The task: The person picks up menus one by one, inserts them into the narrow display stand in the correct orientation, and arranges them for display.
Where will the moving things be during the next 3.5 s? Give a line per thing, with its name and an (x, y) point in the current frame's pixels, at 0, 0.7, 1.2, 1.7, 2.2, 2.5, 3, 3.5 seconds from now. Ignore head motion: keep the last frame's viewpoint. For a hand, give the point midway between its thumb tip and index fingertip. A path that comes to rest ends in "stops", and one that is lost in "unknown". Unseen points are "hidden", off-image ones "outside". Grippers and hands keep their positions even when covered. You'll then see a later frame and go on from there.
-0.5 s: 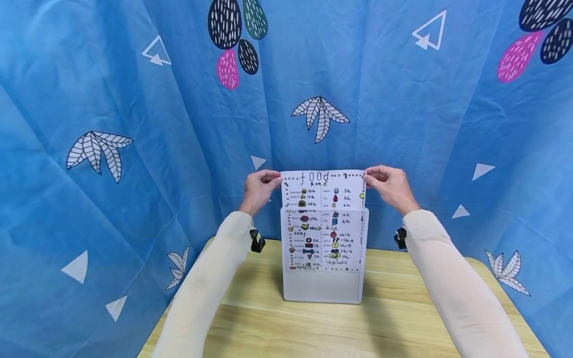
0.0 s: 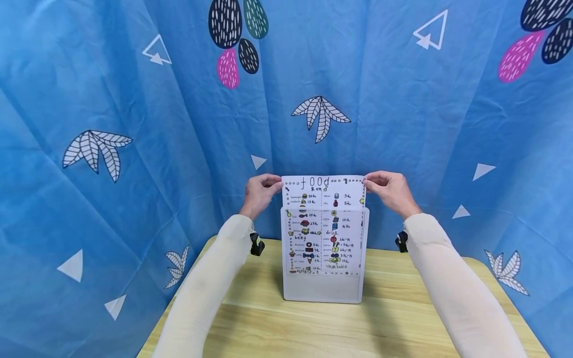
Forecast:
hand-drawn paper food menu: (324, 227) (324, 232) (325, 237) (325, 240) (324, 245) (325, 247) (325, 250) (324, 253)
left hand: (278, 182) (279, 185) (280, 190) (281, 194) (281, 198) (281, 200) (281, 203) (283, 206)
right hand: (361, 180) (361, 184) (361, 189) (360, 193) (360, 198) (360, 201) (360, 204) (359, 207)

